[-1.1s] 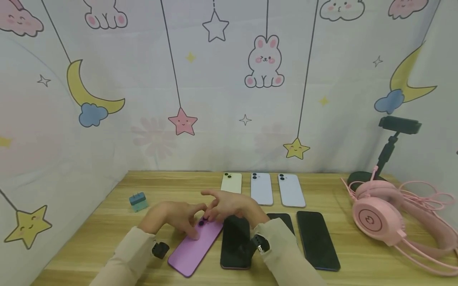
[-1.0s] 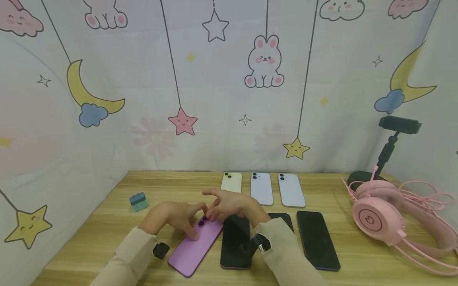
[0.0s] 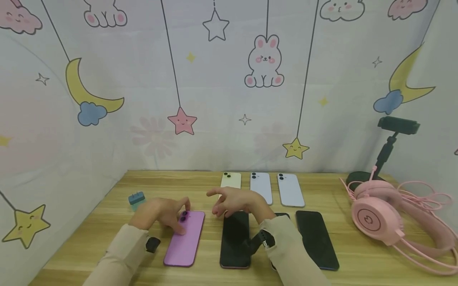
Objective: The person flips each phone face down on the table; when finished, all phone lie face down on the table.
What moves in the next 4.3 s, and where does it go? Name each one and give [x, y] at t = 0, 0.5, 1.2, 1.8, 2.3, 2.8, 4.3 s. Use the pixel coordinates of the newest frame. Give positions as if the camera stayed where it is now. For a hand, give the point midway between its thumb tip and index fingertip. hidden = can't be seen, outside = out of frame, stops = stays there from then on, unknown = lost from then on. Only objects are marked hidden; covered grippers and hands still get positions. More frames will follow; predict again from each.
left hand: [184, 221] [187, 219] [205, 221] [220, 218] [226, 222] [232, 226] [238, 212]
right hand: [208, 202] [217, 201] [232, 203] [236, 207] [237, 214] [237, 212] [235, 201]

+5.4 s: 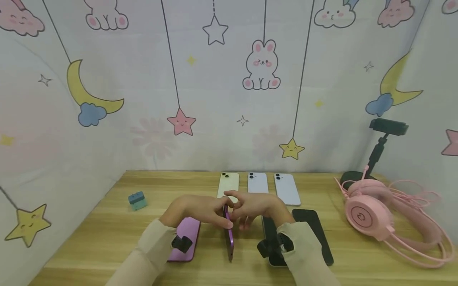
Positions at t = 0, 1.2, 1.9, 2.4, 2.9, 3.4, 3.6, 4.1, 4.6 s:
pink smartphone: [229, 232] [222, 233] [220, 232] [221, 233] [221, 234] [222, 236] stops
left hand: [229, 216] [219, 222] [212, 222] [210, 224] [211, 228] [211, 229] [212, 229] [216, 229] [243, 226]
right hand: [224, 204] [220, 209] [220, 208] [221, 211] [222, 212] [223, 212] [224, 213] [232, 203] [266, 201]

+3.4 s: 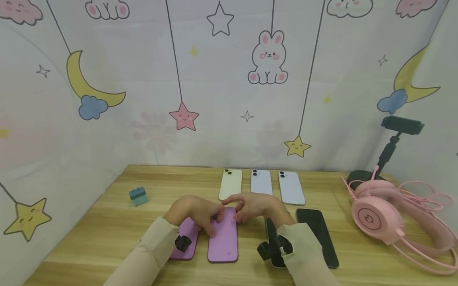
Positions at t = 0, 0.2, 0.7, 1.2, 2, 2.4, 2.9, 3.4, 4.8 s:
left hand: [213, 228] [213, 227] [218, 228] [246, 225] [264, 222] [269, 226] [267, 223] [270, 219] [271, 216]
right hand: [225, 211] [226, 212] [234, 201] [270, 200] [283, 210] [279, 213] [274, 215] [274, 212] [273, 200]

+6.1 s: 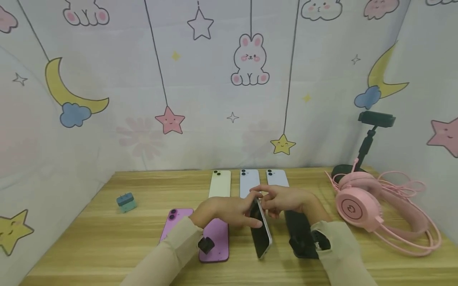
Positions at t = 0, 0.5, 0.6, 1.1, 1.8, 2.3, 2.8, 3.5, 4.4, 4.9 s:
pale blue smartphone: [261, 228] [258, 229] [257, 229] [252, 232] [250, 233] [251, 234] [255, 234] stops
left hand: [258, 209] [256, 209] [255, 211] [249, 216] [242, 221] [242, 224] [244, 227] [244, 228] [245, 226] [257, 226]
right hand: [251, 197] [250, 202] [249, 203] [249, 207] [249, 208] [254, 209] [256, 207] [258, 210] [259, 210] [269, 206]

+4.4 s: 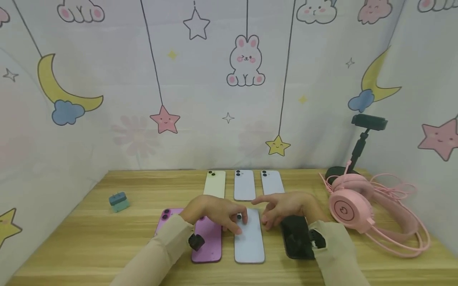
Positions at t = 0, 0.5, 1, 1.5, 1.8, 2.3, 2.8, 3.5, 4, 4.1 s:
left hand: [239, 227] [250, 226] [258, 226] [258, 227] [259, 225] [261, 225] [262, 224] [275, 221] [279, 223] [279, 223]
right hand: [253, 211] [263, 207] [276, 203] [285, 203] [288, 203] [289, 202] [293, 203] [294, 207] stops

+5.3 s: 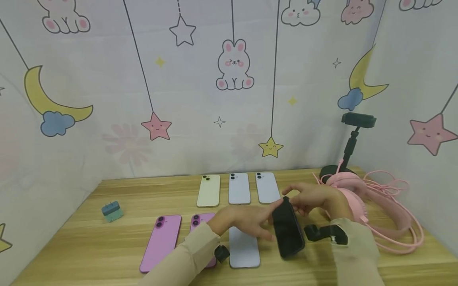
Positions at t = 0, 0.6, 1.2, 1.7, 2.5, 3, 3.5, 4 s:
dark blue smartphone: [288, 229] [280, 228] [275, 228] [275, 228] [282, 235] stops
left hand: [275, 217] [276, 212] [272, 216] [267, 221] [270, 230] stops
right hand: [281, 199] [270, 199] [270, 204] [270, 205] [276, 209] [276, 208] [275, 204] unknown

